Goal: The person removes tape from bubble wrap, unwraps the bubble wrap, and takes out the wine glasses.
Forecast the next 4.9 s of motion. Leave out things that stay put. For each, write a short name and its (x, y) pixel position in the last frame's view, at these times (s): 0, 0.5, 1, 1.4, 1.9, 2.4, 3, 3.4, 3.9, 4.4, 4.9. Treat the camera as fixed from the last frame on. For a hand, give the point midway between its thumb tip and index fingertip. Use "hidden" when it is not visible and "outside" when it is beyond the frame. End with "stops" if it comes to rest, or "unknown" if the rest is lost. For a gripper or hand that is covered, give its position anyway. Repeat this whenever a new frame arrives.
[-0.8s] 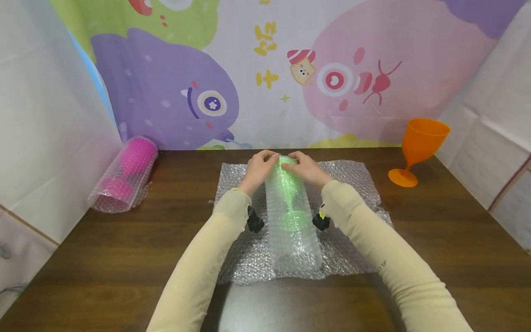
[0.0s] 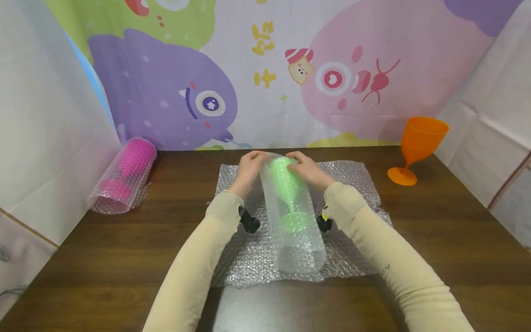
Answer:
green plastic wine glass: (290, 192) (288, 192) (288, 193) (288, 192) (289, 193) (290, 193) (291, 192) (295, 192) (299, 192) stops
left hand: (267, 156) (264, 155) (270, 156) (271, 154) (270, 154) (266, 154) (258, 155) (255, 155) (259, 159) (258, 164) (257, 167)
right hand: (283, 159) (284, 160) (282, 160) (280, 161) (282, 163) (282, 164) (287, 162) (294, 158) (300, 158) (303, 159) (306, 159)

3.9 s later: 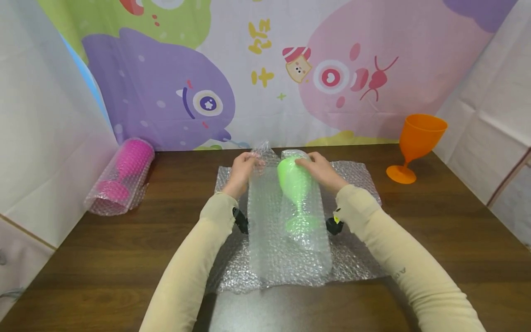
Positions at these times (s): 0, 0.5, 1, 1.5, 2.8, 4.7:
green plastic wine glass: (297, 192) (299, 192) (301, 193) (303, 192) (312, 193) (312, 193)
clear bubble wrap sheet: (288, 218) (287, 219) (287, 220) (288, 219) (295, 219) (308, 218)
left hand: (257, 159) (256, 164) (255, 167) (254, 169) (251, 172) (247, 172)
right hand: (298, 157) (301, 158) (305, 159) (309, 160) (324, 165) unknown

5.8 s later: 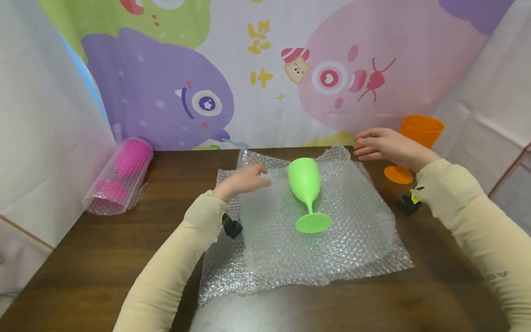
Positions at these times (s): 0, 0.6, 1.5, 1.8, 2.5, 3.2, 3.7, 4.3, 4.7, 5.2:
green plastic wine glass: (306, 192) (306, 192) (306, 192) (306, 192) (306, 192) (306, 192) (317, 192) (319, 192) (322, 189) (330, 187)
left hand: (266, 175) (265, 184) (264, 190) (264, 197) (262, 202) (263, 203) (262, 197) (247, 186) (241, 182) (233, 180)
right hand: (349, 143) (341, 162) (336, 176) (334, 177) (334, 176) (336, 169) (315, 160) (313, 164) (321, 160) (335, 159)

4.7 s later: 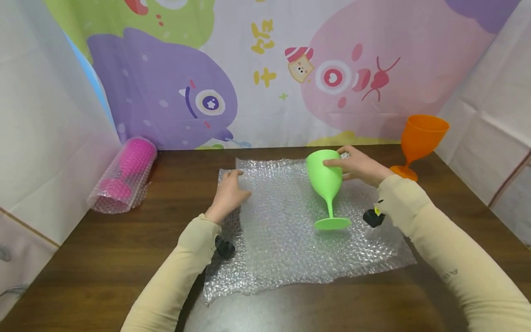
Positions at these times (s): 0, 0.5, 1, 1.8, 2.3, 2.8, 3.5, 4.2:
green plastic wine glass: (327, 187) (336, 185) (343, 189) (363, 170) (397, 152) (420, 143) (430, 161) (430, 162)
right hand: (325, 160) (339, 158) (351, 163) (379, 153) (410, 139) (426, 132) (433, 146) (438, 150)

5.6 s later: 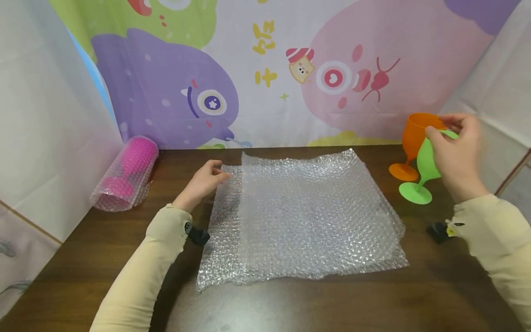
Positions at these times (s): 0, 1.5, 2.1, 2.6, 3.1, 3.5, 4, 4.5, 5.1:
pink wine glass in bubble wrap: (128, 173) (132, 171) (132, 172) (138, 173) (160, 170) (178, 168) (203, 164) (238, 166) (271, 173)
left hand: (225, 167) (130, 180) (126, 185) (133, 179) (149, 176) (165, 176) (186, 172) (218, 174) (252, 186)
right hand: (421, 124) (324, 153) (312, 163) (309, 163) (303, 162) (298, 161) (292, 162) (281, 159) (287, 154)

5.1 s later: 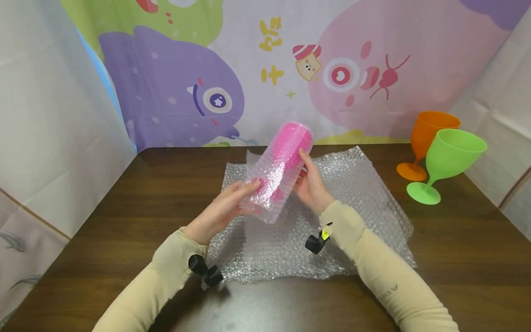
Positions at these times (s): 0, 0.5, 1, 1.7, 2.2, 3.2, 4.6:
pink wine glass in bubble wrap: (278, 172) (289, 179) (304, 188) (320, 194) (326, 199) (325, 206) (324, 208)
left hand: (258, 184) (272, 196) (288, 204) (301, 179) (296, 169) (312, 159) (311, 165)
right hand: (293, 152) (299, 154) (305, 160) (317, 165) (320, 170) (315, 179) (315, 182)

